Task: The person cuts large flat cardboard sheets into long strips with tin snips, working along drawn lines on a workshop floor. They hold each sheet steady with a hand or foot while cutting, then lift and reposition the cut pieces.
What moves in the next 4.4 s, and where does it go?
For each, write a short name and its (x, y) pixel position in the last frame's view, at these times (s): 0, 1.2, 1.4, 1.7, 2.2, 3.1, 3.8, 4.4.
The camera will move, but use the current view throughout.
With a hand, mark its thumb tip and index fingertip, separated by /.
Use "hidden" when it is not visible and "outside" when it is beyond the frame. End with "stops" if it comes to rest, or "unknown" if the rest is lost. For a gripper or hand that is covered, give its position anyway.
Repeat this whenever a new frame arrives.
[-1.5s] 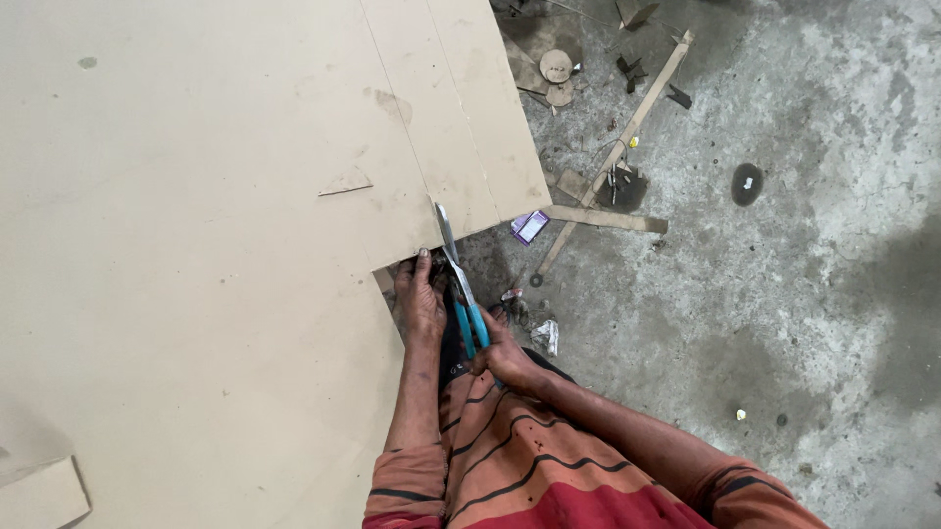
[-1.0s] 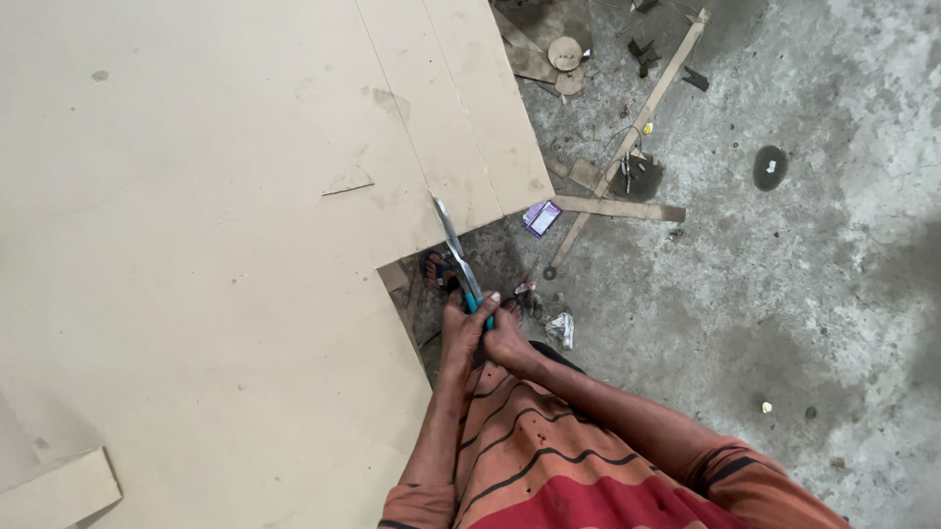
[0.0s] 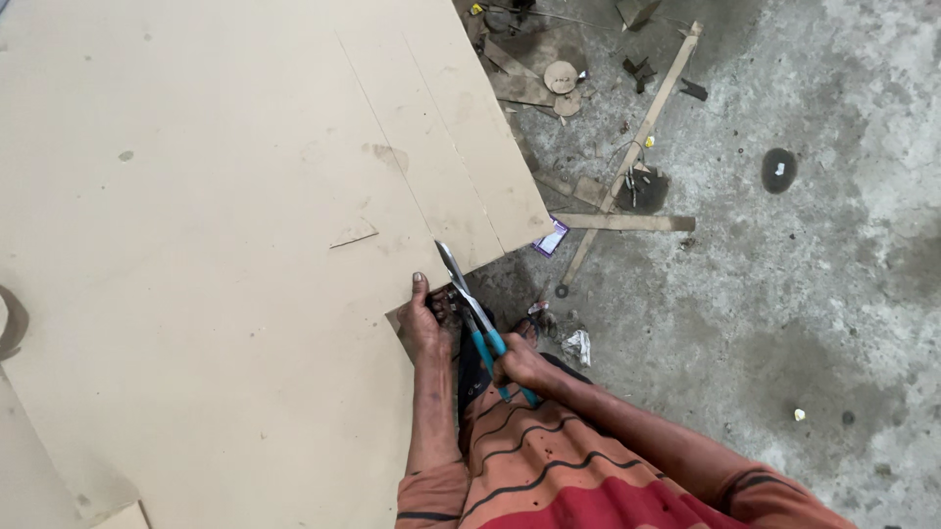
tin snips with teal handles: (473, 310) (477, 307) (480, 305) (476, 297) (474, 290) (468, 293) (457, 306) (459, 314)
left hand: (418, 273)/(437, 289) (420, 275)/(439, 291) (420, 277)/(435, 292) (421, 276)/(436, 292) (422, 277)/(438, 286) (424, 294)/(410, 259) (405, 288)/(405, 240) (412, 285)/(409, 237)
right hand: (496, 374)/(491, 368) (506, 366)/(469, 329) (513, 363)/(475, 330) (506, 370)/(483, 339) (509, 356)/(485, 334) (504, 353)/(479, 347) (482, 373)/(463, 360) (474, 389)/(450, 365)

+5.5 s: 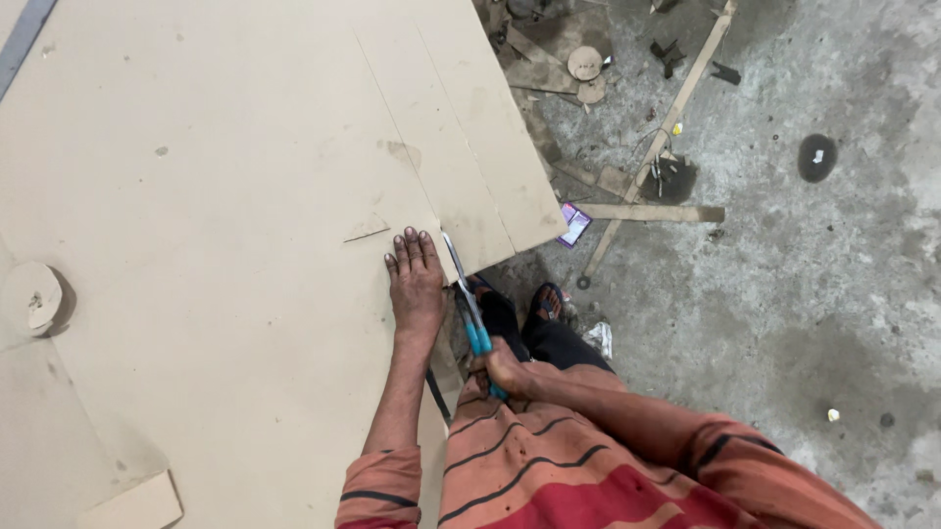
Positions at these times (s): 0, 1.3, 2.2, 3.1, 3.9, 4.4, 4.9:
tin snips with teal handles: (466, 301) hidden outside outside outside outside outside
left hand: (425, 272)/(421, 235) (395, 344)/(381, 306) (554, 145)/(527, 151) outside outside outside outside
right hand: (468, 359)/(470, 363) (668, 272)/(663, 269) outside outside outside outside outside

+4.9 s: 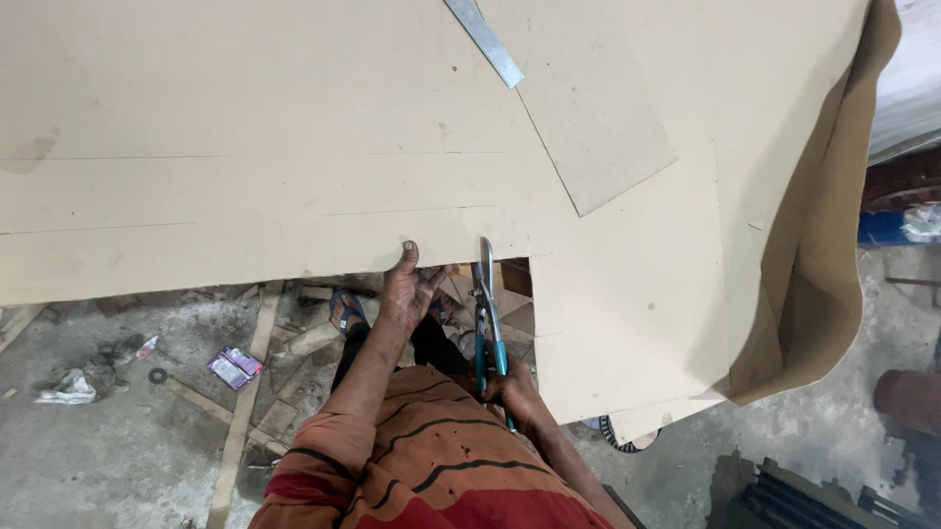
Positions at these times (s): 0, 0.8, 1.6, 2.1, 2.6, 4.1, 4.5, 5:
tin snips with teal handles: (488, 316) (492, 301) (492, 308) (501, 296) (503, 298) (515, 294) (515, 283) (503, 284)
left hand: (413, 243)/(435, 244) (448, 243)/(457, 246) (452, 249)/(457, 250) (459, 244)/(464, 250) (458, 246)/(467, 254) (449, 273)/(473, 220) (443, 250)/(469, 217) (451, 254)/(468, 218)
right hand: (488, 392)/(477, 363) (499, 375)/(492, 371) (480, 381)/(477, 367) (502, 362)/(483, 352) (496, 377)/(486, 369) (525, 368)/(502, 346) (531, 351)/(503, 330) (498, 357)/(499, 346)

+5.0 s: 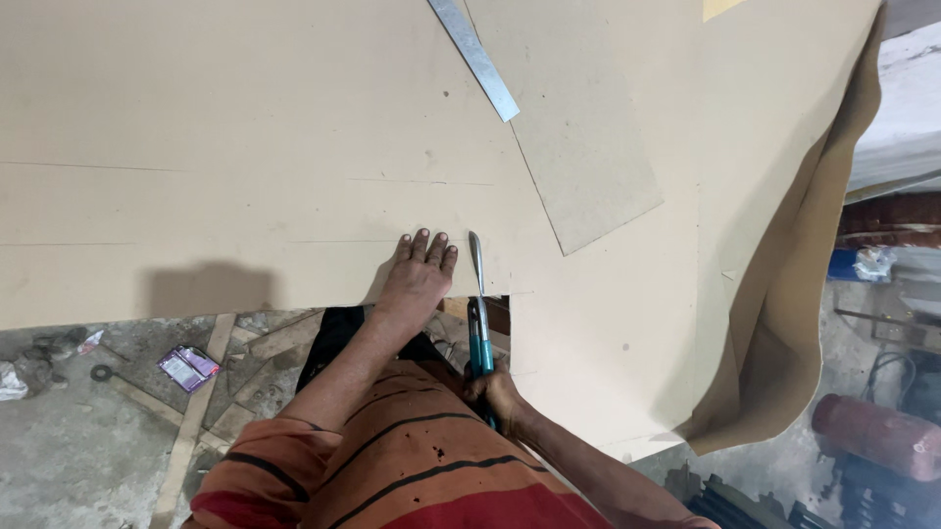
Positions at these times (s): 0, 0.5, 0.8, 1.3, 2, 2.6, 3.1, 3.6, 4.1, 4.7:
tin snips with teal handles: (481, 314) (488, 309) (493, 306) (492, 298) (492, 295) (493, 282) (495, 288) (487, 290) (496, 275) (496, 282)
right hand: (471, 391)/(472, 378) (480, 378)/(464, 365) (488, 382)/(491, 369) (484, 328)/(472, 324) (482, 344)/(480, 362) (488, 312)/(469, 325) (487, 316)/(466, 333) (472, 308)/(465, 322) (506, 336)/(476, 316) (485, 308)/(479, 307)

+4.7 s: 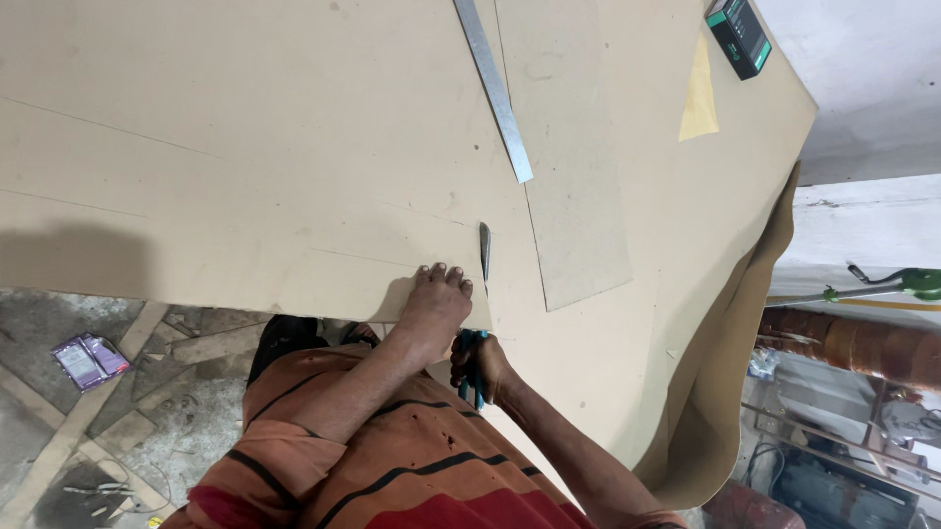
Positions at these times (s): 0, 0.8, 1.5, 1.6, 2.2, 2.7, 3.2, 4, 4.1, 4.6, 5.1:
tin snips with teal handles: (482, 326) (484, 304) (446, 338) (434, 339) (396, 396) (447, 446) (473, 352) (445, 329) (449, 341) (446, 345) (433, 369)
large cardboard sheet with drawn lines: (309, 154) (309, 154) (309, 154) (309, 154) (309, 154) (309, 154) (188, 192) (179, 216) (164, 208) (190, 201) (207, 145)
left hand: (442, 320)/(462, 280) (443, 310)/(462, 274) (393, 337)/(411, 314) (372, 350)/(396, 317) (323, 384)/(352, 355) (271, 437)/(270, 408) (331, 373)/(360, 384) (336, 375)/(362, 390) (339, 375)/(358, 378) (344, 370)/(360, 377) (295, 343)/(310, 344)
right hand: (468, 348)/(462, 347) (467, 320)/(469, 335) (425, 387)/(412, 369) (415, 389)/(402, 368) (379, 471)/(364, 434) (436, 523)/(427, 482) (521, 405)/(495, 385) (484, 355)/(454, 353) (481, 360)/(455, 357) (473, 368)/(446, 370) (438, 398)/(416, 398)

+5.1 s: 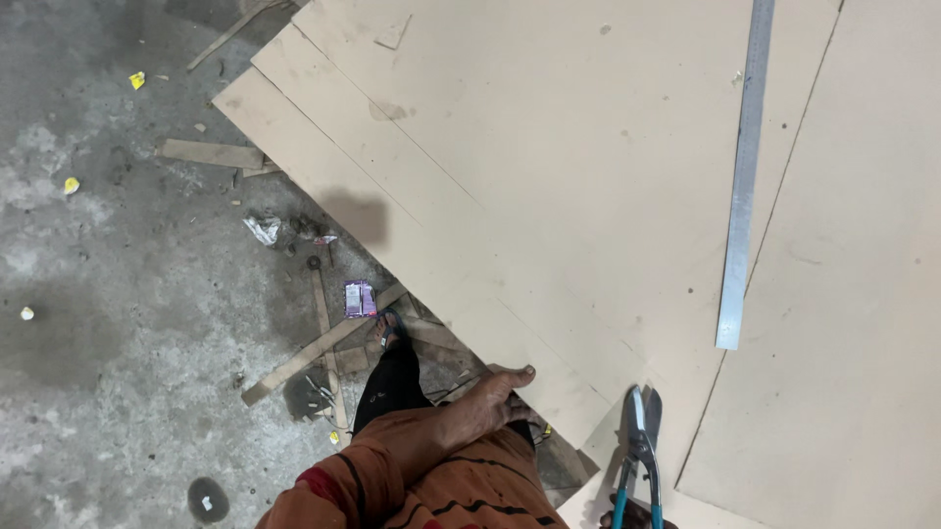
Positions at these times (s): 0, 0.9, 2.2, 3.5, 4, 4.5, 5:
tin snips with teal handles: (638, 456) (584, 515) (678, 455) (610, 456) (660, 454) (676, 435) (671, 442)
large cardboard sheet with drawn lines: (537, 191) (468, 201) (627, 254) (749, 320) (716, 287) (704, 276) (668, 229)
left hand: (534, 365)/(537, 372) (448, 360)/(451, 357) (559, 425)/(585, 453) (563, 420)/(577, 446) (550, 420)/(559, 444) (545, 420)/(567, 447) (523, 404)/(562, 455)
right hand: (638, 489)/(605, 474) outside outside/(683, 498) outside/(585, 490) outside/(657, 501) (737, 494)/(699, 476) (711, 503)/(692, 497)

